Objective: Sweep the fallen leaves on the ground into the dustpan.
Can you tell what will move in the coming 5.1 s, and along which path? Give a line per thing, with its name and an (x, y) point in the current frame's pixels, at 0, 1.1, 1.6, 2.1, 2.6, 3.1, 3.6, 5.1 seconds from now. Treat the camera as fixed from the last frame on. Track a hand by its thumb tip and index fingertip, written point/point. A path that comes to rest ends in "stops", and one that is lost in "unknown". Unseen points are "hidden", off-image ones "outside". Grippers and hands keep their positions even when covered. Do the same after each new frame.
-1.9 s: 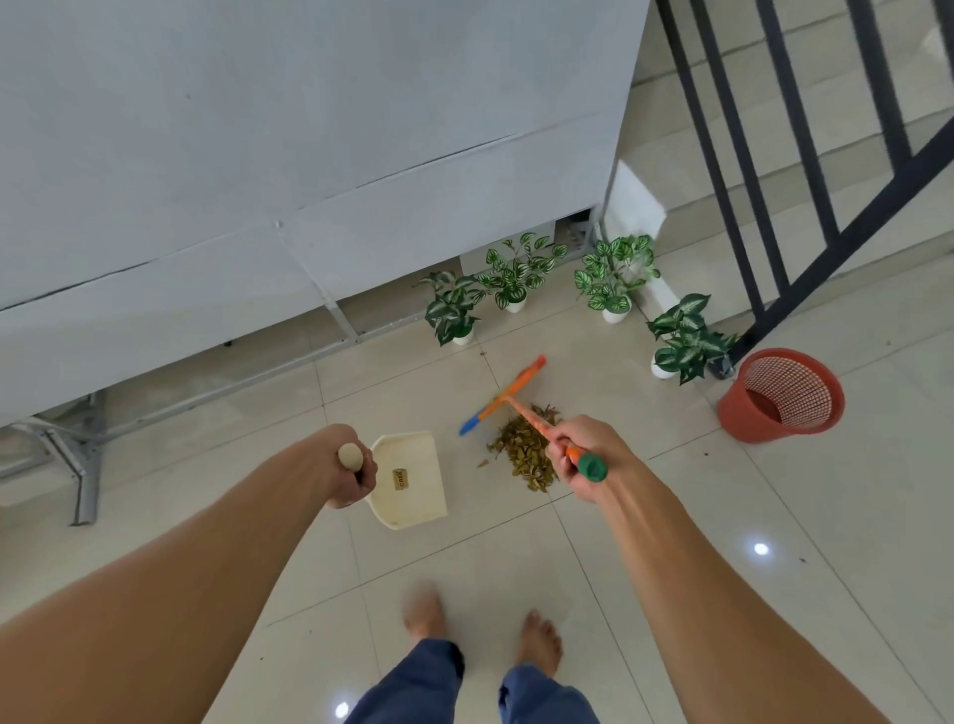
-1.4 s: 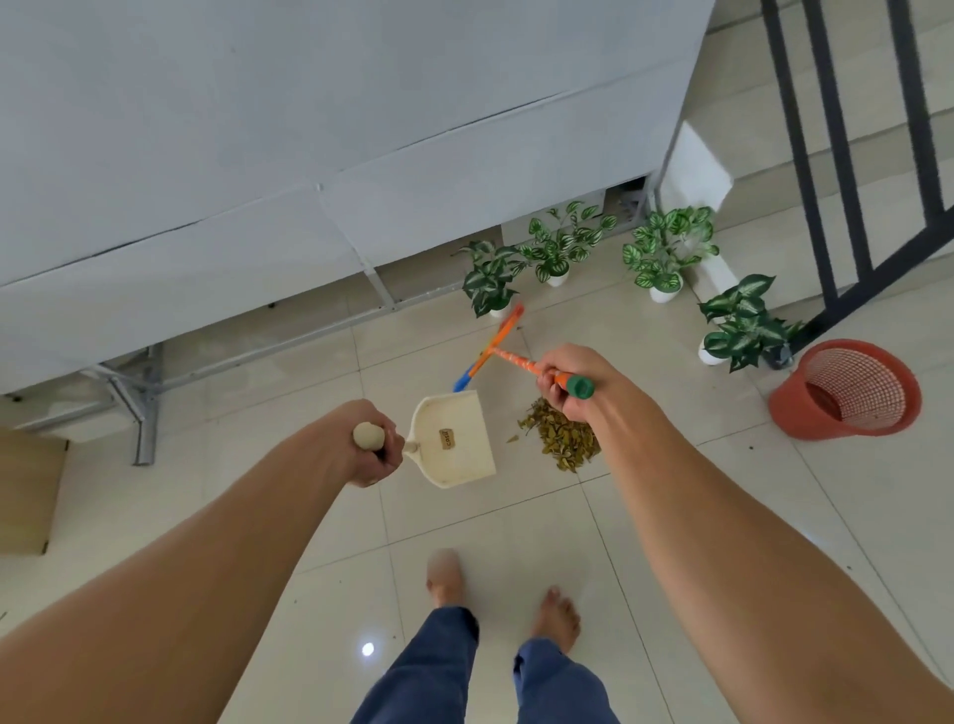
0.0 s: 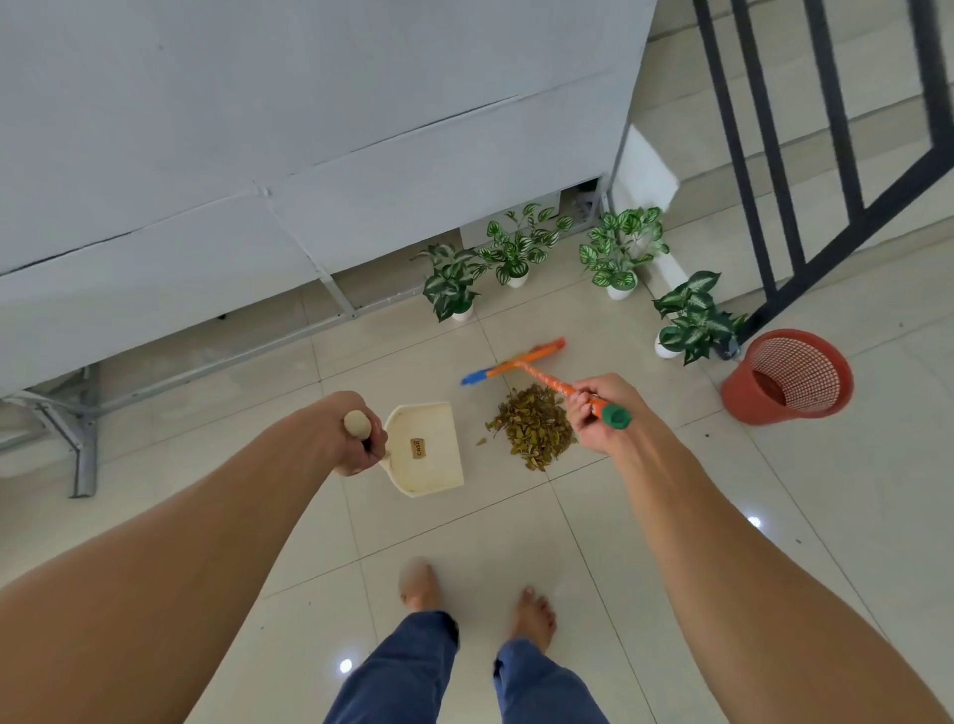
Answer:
orange broom with multicolored bristles: (544, 378) (532, 444) (496, 460) (495, 466) (488, 488) (482, 501) (454, 509) (508, 553)
pile of dry leaves: (534, 425) (534, 425) (534, 425) (511, 437) (503, 443) (488, 452) (485, 453) (463, 456)
right hand: (571, 393)/(560, 390) (592, 516)/(586, 509) (534, 520)/(532, 518) (526, 548)/(528, 539) (543, 584)/(539, 575) (523, 595)/(519, 573) (489, 606)/(486, 569) (528, 644)/(527, 628)

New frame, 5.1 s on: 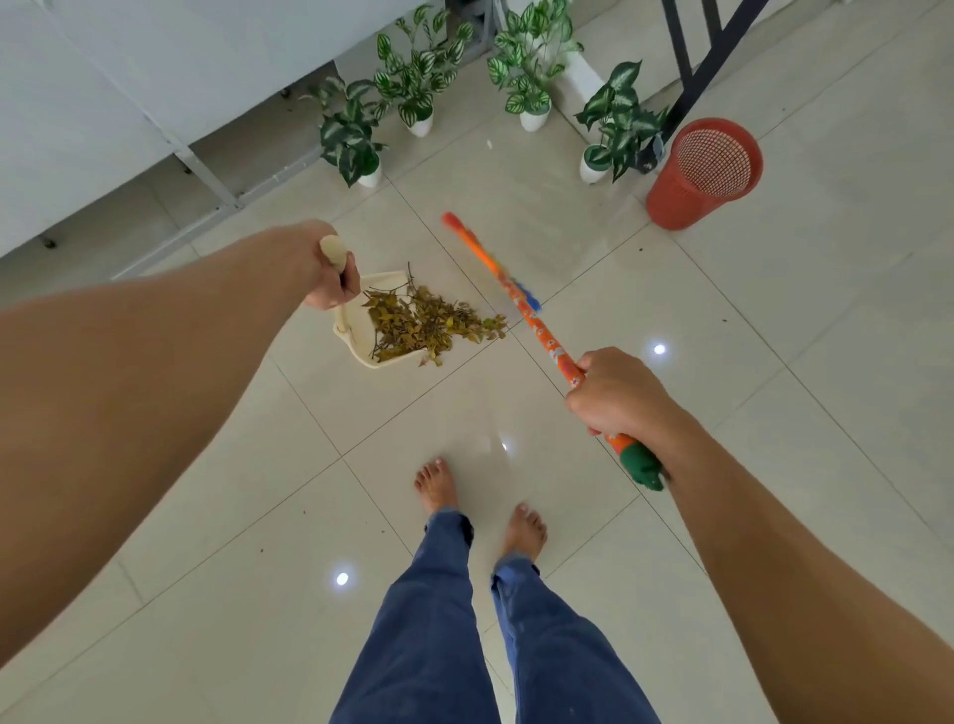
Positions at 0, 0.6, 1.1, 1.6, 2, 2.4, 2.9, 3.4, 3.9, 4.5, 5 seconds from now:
orange broom with multicolored bristles: (541, 330) (504, 334) (467, 327) (428, 304) (420, 298) (438, 272) (455, 252) (452, 273) (480, 318) (409, 373) (378, 419)
cream long-handled dustpan: hidden hidden hidden hidden (340, 292) hidden hidden hidden hidden (313, 424) (309, 438)
pile of dry leaves: (422, 321) (410, 319) (393, 316) (368, 308) (365, 299) hidden hidden hidden hidden (340, 409) (333, 419)
right hand: (587, 400)/(577, 392) (563, 399)/(549, 388) (537, 395)/(519, 371) (508, 369)/(489, 352) (477, 353)/(467, 345) (506, 334)/(497, 329) (558, 295)/(540, 288) (532, 300)/(525, 302) (576, 343)/(572, 346) (498, 422)/(486, 411) (472, 454)/(462, 449)

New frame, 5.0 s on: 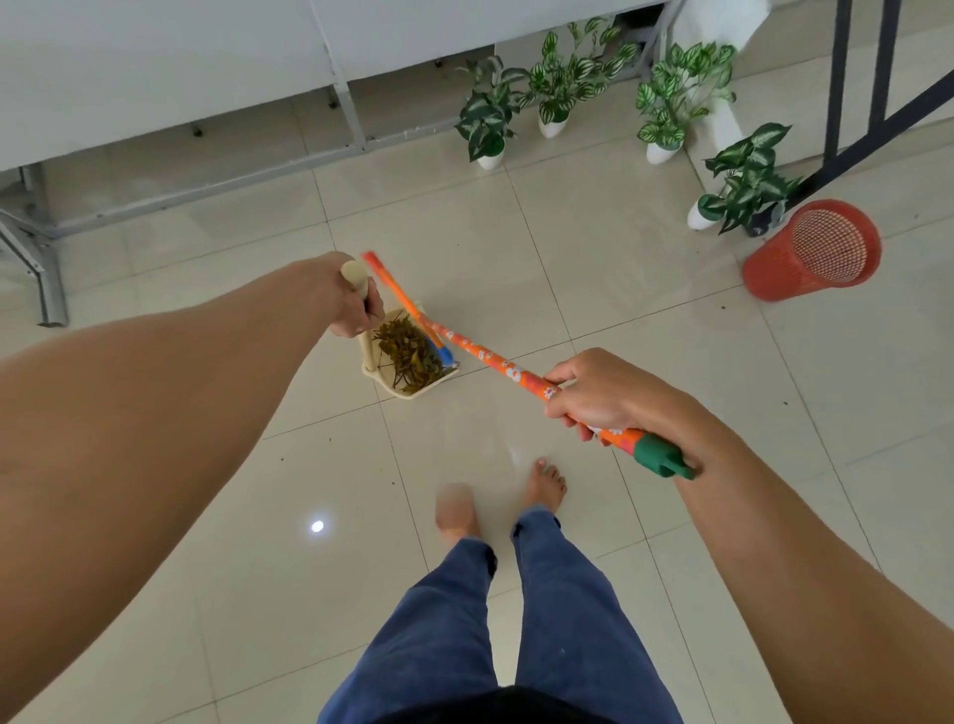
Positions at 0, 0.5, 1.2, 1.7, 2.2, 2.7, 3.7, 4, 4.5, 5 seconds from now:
orange broom with multicolored bristles: (480, 352) (475, 362) (486, 357) (484, 346) (485, 347) (456, 337) (422, 347) (418, 336) (513, 323) (762, 364)
cream long-handled dustpan: (404, 354) (404, 358) (404, 364) (405, 368) (399, 371) (393, 372) hidden hidden (424, 336) (609, 339)
pile of dry leaves: (408, 354) (410, 358) (413, 363) (410, 366) (403, 370) (396, 373) hidden hidden (429, 336) (607, 337)
right hand: (554, 411)/(542, 405) (541, 408)/(526, 403) (535, 411)/(529, 410) (553, 394)/(548, 397) (533, 395)/(532, 397) (505, 380)/(510, 377) (489, 397)/(488, 397) (484, 387)/(486, 384) (566, 369)/(572, 388) (819, 445)/(824, 456)

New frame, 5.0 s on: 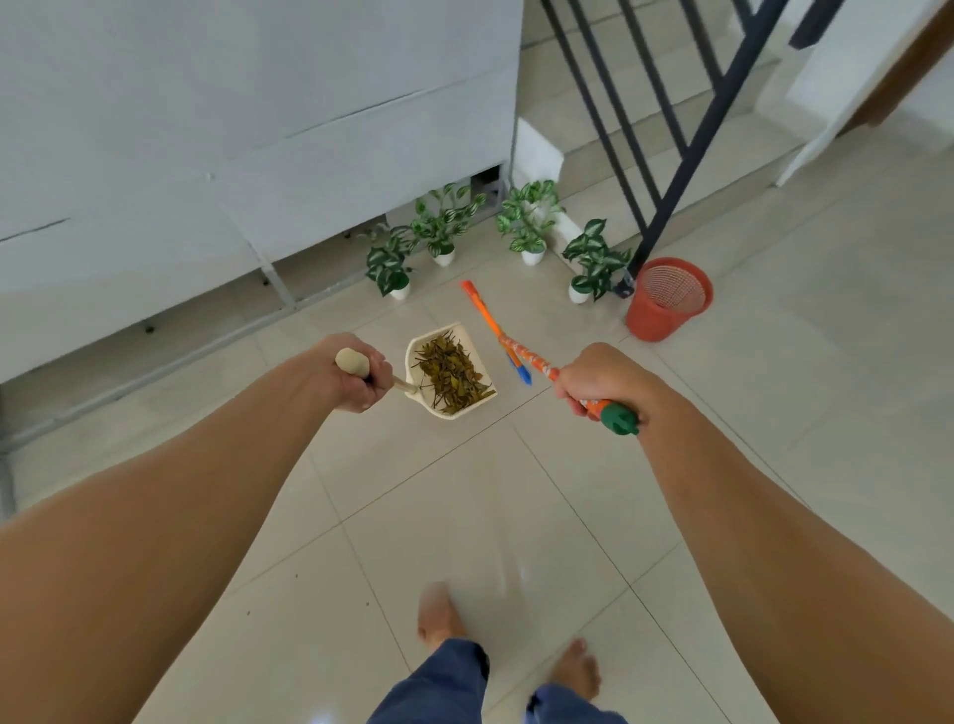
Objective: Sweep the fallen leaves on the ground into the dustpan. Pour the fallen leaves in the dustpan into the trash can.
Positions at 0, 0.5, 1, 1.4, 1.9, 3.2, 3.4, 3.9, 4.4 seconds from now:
orange broom with multicolored bristles: (522, 352) (749, 400) outside outside outside outside outside outside outside
cream long-handled dustpan: (446, 372) (642, 394) (839, 421) (943, 372) (924, 235) (875, 192) (888, 186) (915, 182) (845, 255)
pile of dry leaves: (450, 373) (555, 370) (668, 382) (759, 369) (755, 289) (672, 295) (674, 306) stops
left hand: (384, 373)/(378, 362) (578, 362)/(569, 345) (777, 358)/(766, 342) (879, 298)/(860, 290) (873, 178)/(869, 178) (843, 239)/(816, 244) (851, 237)/(837, 242) (859, 225)/(858, 229) (780, 276)/(781, 279)
right hand: (578, 394)/(577, 398) (794, 446)/(794, 455) outside outside outside outside outside outside outside

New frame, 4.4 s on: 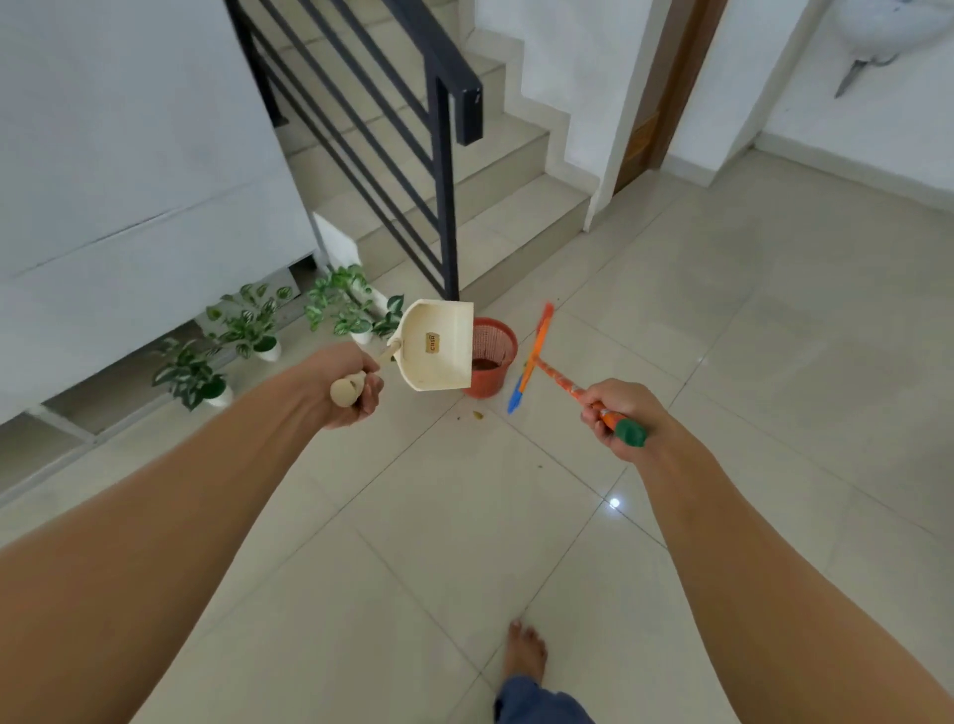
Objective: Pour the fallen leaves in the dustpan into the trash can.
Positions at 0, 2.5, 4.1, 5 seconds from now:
orange broom with multicolored bristles: (556, 376) (452, 428) (468, 463) (582, 288)
cream long-handled dustpan: (432, 345) hidden (396, 488) (503, 267)
right hand: (583, 403)/(576, 397) (492, 442)/(498, 447) (516, 476)/(514, 487) (606, 311)/(601, 307)

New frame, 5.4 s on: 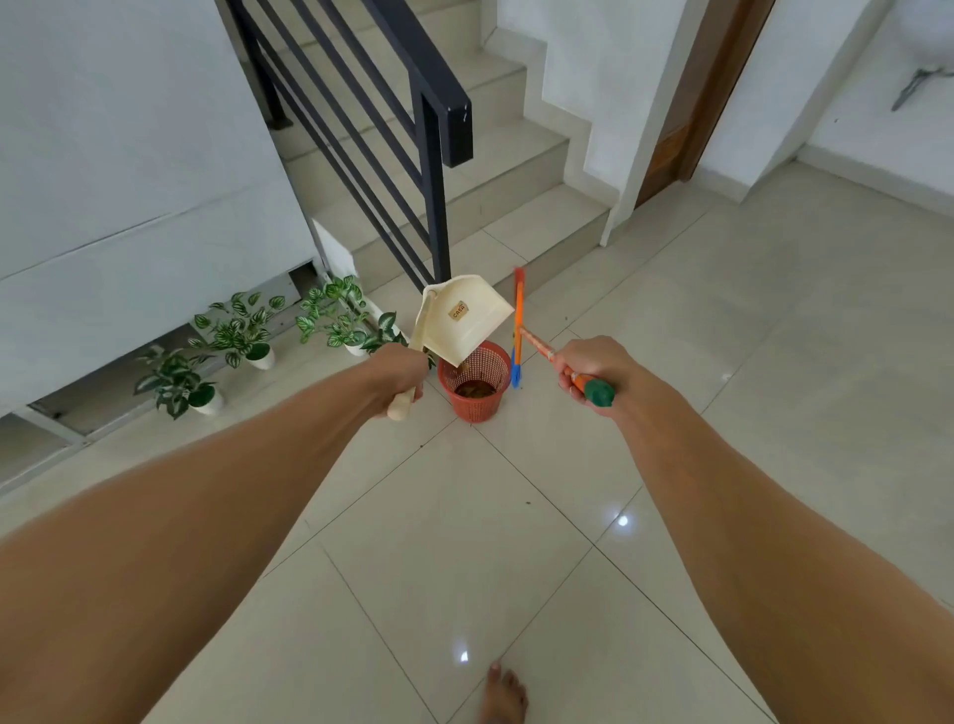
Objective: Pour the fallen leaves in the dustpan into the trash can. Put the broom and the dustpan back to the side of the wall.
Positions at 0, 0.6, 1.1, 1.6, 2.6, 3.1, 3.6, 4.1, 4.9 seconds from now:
orange broom with multicolored bristles: (540, 345) (430, 416) (53, 665) outside outside outside outside outside outside
cream long-handled dustpan: (458, 316) (353, 384) outside outside outside outside outside outside outside
left hand: (415, 375)/(419, 378) (290, 433)/(291, 438) outside outside outside outside outside outside outside
right hand: (565, 371)/(553, 367) (462, 439)/(450, 435) (81, 655)/(62, 642) outside outside outside outside outside outside

